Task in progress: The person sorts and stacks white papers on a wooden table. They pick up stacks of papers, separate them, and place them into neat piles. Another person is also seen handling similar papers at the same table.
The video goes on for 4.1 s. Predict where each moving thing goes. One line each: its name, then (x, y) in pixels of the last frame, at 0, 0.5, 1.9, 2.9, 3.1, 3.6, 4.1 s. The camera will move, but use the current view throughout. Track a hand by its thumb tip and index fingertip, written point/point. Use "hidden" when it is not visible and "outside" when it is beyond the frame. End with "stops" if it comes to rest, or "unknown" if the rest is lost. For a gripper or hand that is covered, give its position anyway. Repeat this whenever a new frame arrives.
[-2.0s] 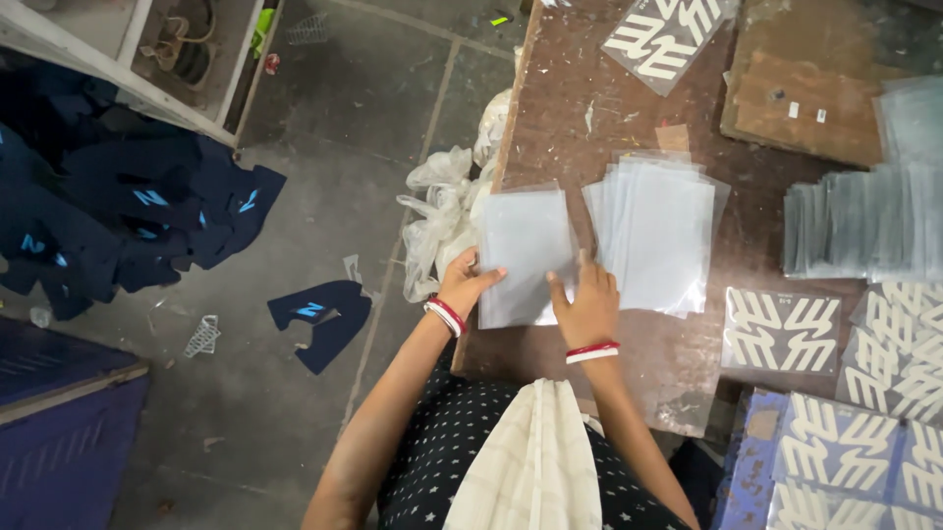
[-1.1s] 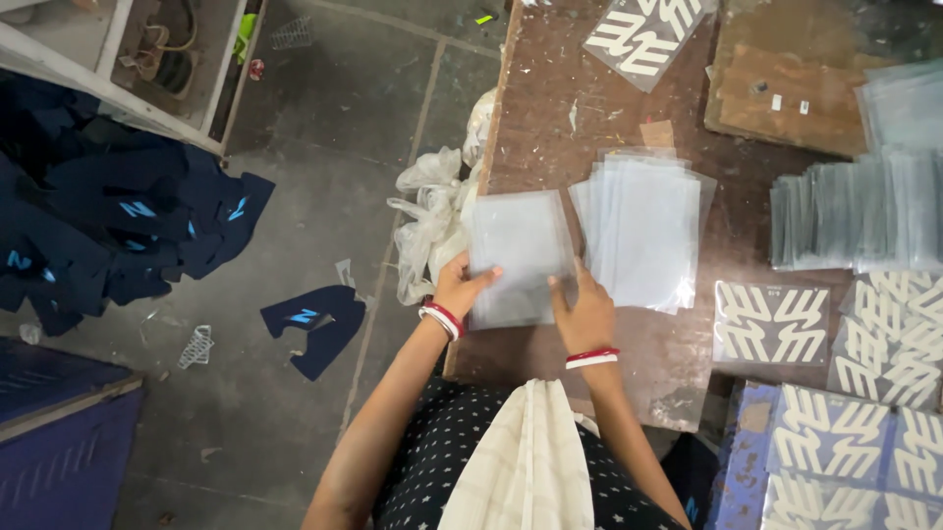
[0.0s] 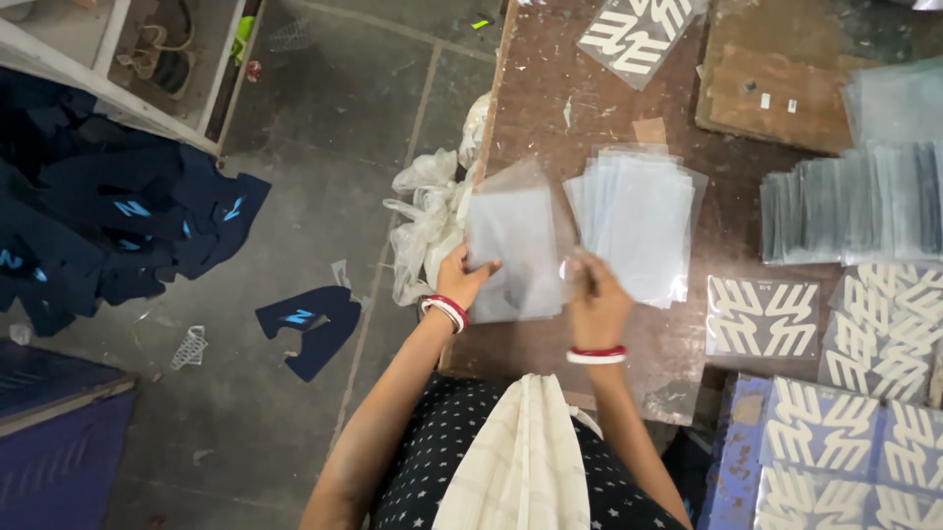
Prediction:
left hand: (499, 263)/(491, 247) (492, 266)/(488, 249) (505, 253)/(497, 249) (499, 246)/(502, 249) (497, 248)/(499, 249) stops
right hand: (583, 269)/(588, 251) (604, 288)/(615, 277) (668, 257)/(671, 242) (644, 284)/(651, 265) (696, 286)/(713, 274) (588, 279)/(592, 274) (626, 299)/(633, 290)

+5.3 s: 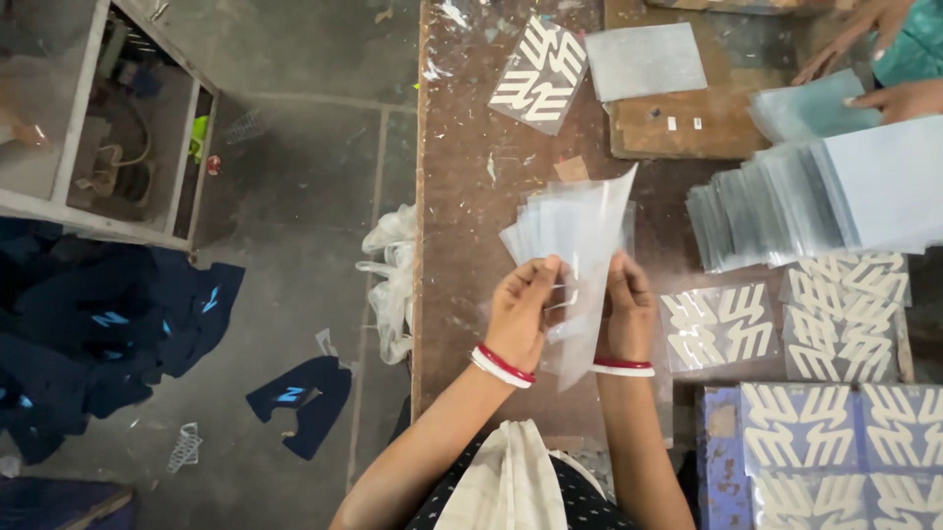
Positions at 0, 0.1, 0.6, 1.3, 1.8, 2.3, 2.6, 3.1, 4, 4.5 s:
thick stack of translucent sheets: (557, 236) (557, 236) (557, 236) (557, 236) (592, 253) (583, 246) (586, 253) (586, 253) (564, 247) (563, 256)
thin stack of translucent sheets: (589, 268) (597, 272) (622, 287) (569, 247) hidden hidden hidden hidden hidden hidden
left hand: (548, 263)/(558, 272) (558, 262)/(571, 273) (572, 277)/(577, 284) (519, 258)/(501, 239) (527, 254)/(510, 230) (539, 287)/(520, 259) (540, 290)/(530, 262) (543, 293)/(535, 264) (527, 291)/(522, 264) (523, 289)/(524, 266)
right hand: (618, 267)/(613, 254) (603, 277)/(596, 263) (647, 302)/(640, 277) (643, 255)/(644, 244) (617, 230)/(633, 230) (606, 261)/(637, 251) (612, 253)/(631, 266) (598, 256)/(637, 258) (590, 240)/(624, 244) (714, 109)/(707, 108)

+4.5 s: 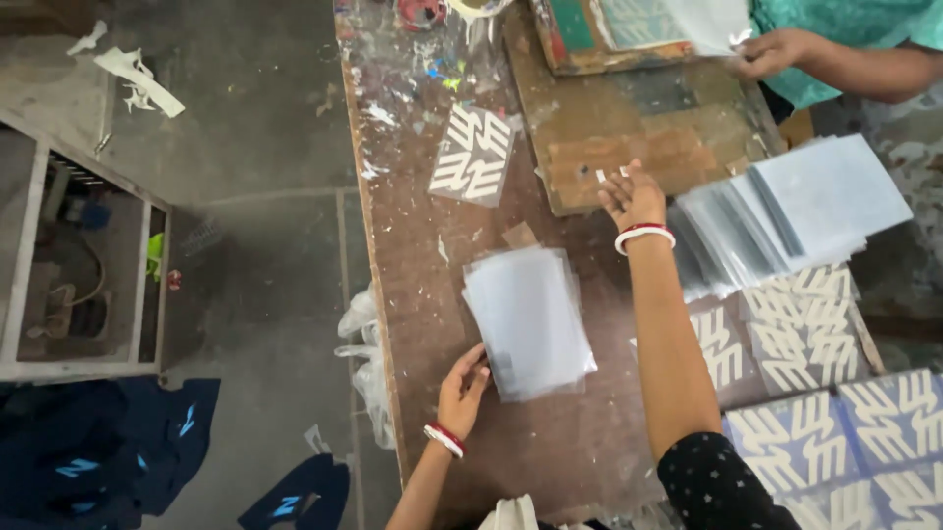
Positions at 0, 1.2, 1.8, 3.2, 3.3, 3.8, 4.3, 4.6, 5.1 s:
thick stack of translucent sheets: (528, 321) (528, 321) (528, 321) (528, 321) (528, 321) (488, 307) (479, 299) (481, 303) (485, 307)
single translucent sheet: hidden (614, 150) (635, 154) (536, 315) (521, 329) hidden hidden hidden hidden
left hand: (485, 370)/(483, 346) (481, 362)/(483, 341) (481, 366)/(485, 348) (528, 403)/(521, 382) (522, 422)/(525, 409) (450, 313)/(441, 303) (454, 364)/(440, 339) (464, 367)/(451, 339) (468, 372)/(452, 343)
right hand: (631, 166)/(626, 164) (611, 159)/(607, 157) (605, 174)/(608, 175) (579, 362)/(575, 352) (577, 379)/(571, 366) (508, 291)/(535, 287) (517, 286)/(540, 295) (508, 290)/(540, 298) (510, 289)/(548, 293)

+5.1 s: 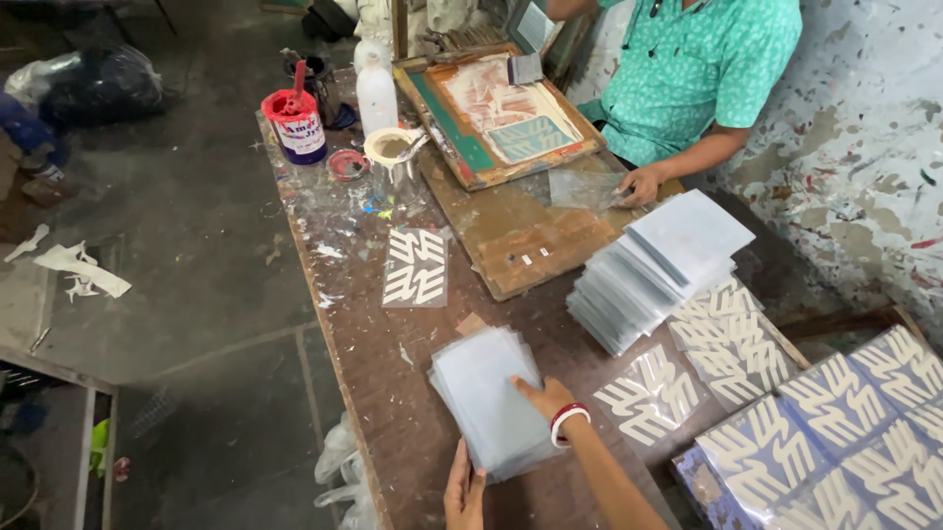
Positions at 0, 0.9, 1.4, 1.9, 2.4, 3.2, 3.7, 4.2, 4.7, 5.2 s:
thick stack of translucent sheets: (491, 400) (505, 391) (505, 357) (505, 391) (486, 394) (514, 389) (517, 412) (647, 323) (647, 226) (614, 209)
left hand: (482, 468)/(464, 440) (493, 458)/(478, 429) (488, 451)/(480, 423) (477, 437)/(467, 417) (477, 416)/(456, 395) (517, 408)/(471, 353) (508, 422)/(488, 367) (556, 351)/(547, 349) (593, 239)/(571, 245) (399, 443)/(410, 442)
right hand: (514, 379)/(549, 381) (522, 382)/(556, 366) (522, 378)/(535, 350) (511, 391)/(519, 358) (508, 414)/(515, 372) (501, 404)/(533, 312) (544, 421)/(521, 386) (693, 313)/(696, 285) (685, 193)/(692, 193) (703, 312)/(711, 319)

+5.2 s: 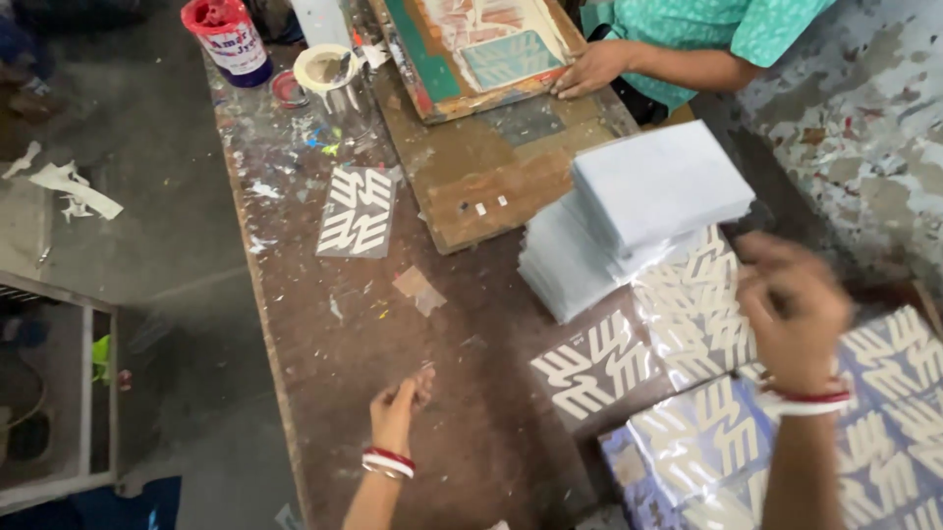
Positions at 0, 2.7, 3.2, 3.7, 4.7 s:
left hand: (412, 379)/(423, 379) (314, 320)/(275, 338) (313, 319)/(278, 337) (310, 322)/(274, 337) (300, 320)/(266, 337)

